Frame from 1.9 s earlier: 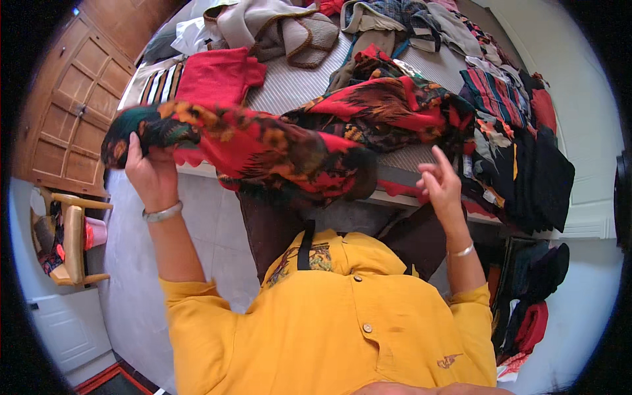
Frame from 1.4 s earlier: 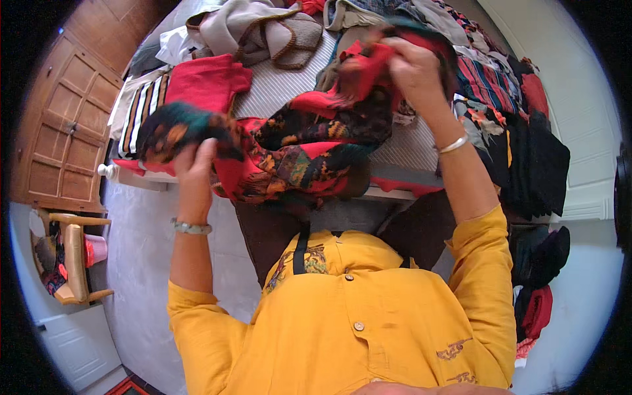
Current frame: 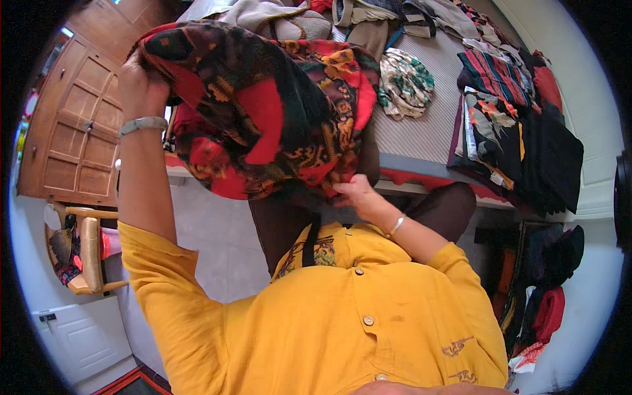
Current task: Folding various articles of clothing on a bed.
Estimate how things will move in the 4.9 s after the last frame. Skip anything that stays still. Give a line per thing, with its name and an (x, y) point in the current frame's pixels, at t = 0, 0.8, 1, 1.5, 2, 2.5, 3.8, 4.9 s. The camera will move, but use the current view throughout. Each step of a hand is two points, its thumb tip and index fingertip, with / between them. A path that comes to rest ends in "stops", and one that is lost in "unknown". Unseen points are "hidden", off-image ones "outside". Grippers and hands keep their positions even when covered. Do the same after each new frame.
red and black floral garment: (272, 114) (318, 129) (313, 128) (304, 146) (289, 141) (310, 132) (318, 141) (288, 197)
left hand: (143, 46)/(154, 31) (323, 193)/(306, 172) (334, 194)/(331, 190) (165, 160)/(177, 151) (196, 181)/(201, 174) (150, 145)/(156, 138) (332, 186)/(342, 176) (213, 299)/(222, 287)
right hand: (334, 182)/(330, 181) (454, 141)/(446, 135) (453, 146)/(444, 139) (425, 167)/(420, 168) (404, 144)/(412, 142) (504, 75)/(502, 67) (450, 182)/(449, 166) (341, 161)/(333, 124)

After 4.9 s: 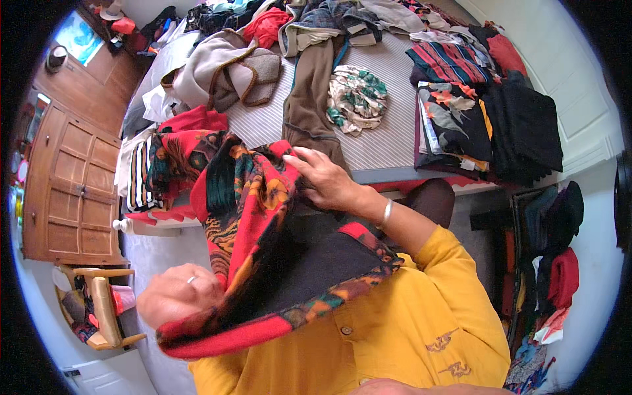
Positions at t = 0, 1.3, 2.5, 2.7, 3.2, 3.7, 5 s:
red and black floral garment: (257, 232) (303, 179) (304, 202) (305, 199) (307, 196) (307, 193) (283, 188)
left hand: (195, 319)/(204, 311) (206, 366)/(222, 371) (270, 349)/(295, 358) (271, 345)/(298, 356) (275, 338)/(303, 351) (279, 331)/(304, 338) (374, 213)/(374, 202)
right hand: (311, 188)/(294, 156) (398, 163)/(395, 159) (402, 114)/(403, 115) (407, 109)/(409, 101) (402, 138)/(399, 122) (416, 132)/(414, 126) (415, 199)/(411, 183)

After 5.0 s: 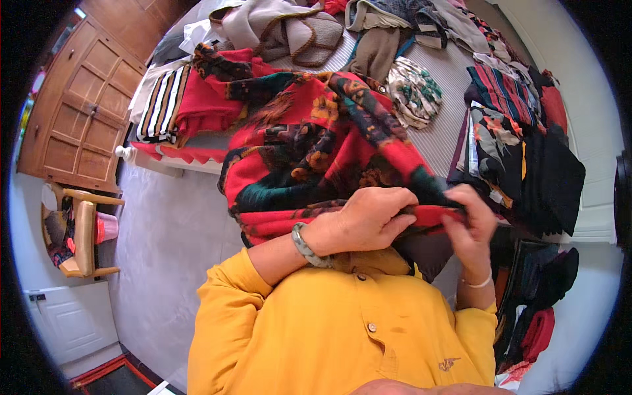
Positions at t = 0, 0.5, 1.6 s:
red and black floral garment: (321, 158) (356, 165) (339, 173)
left hand: (409, 214)/(412, 203) (300, 112)/(304, 97) (219, 160)/(215, 144)
right hand: (451, 213)/(454, 196) (499, 231)/(504, 217) (478, 227)/(483, 220)

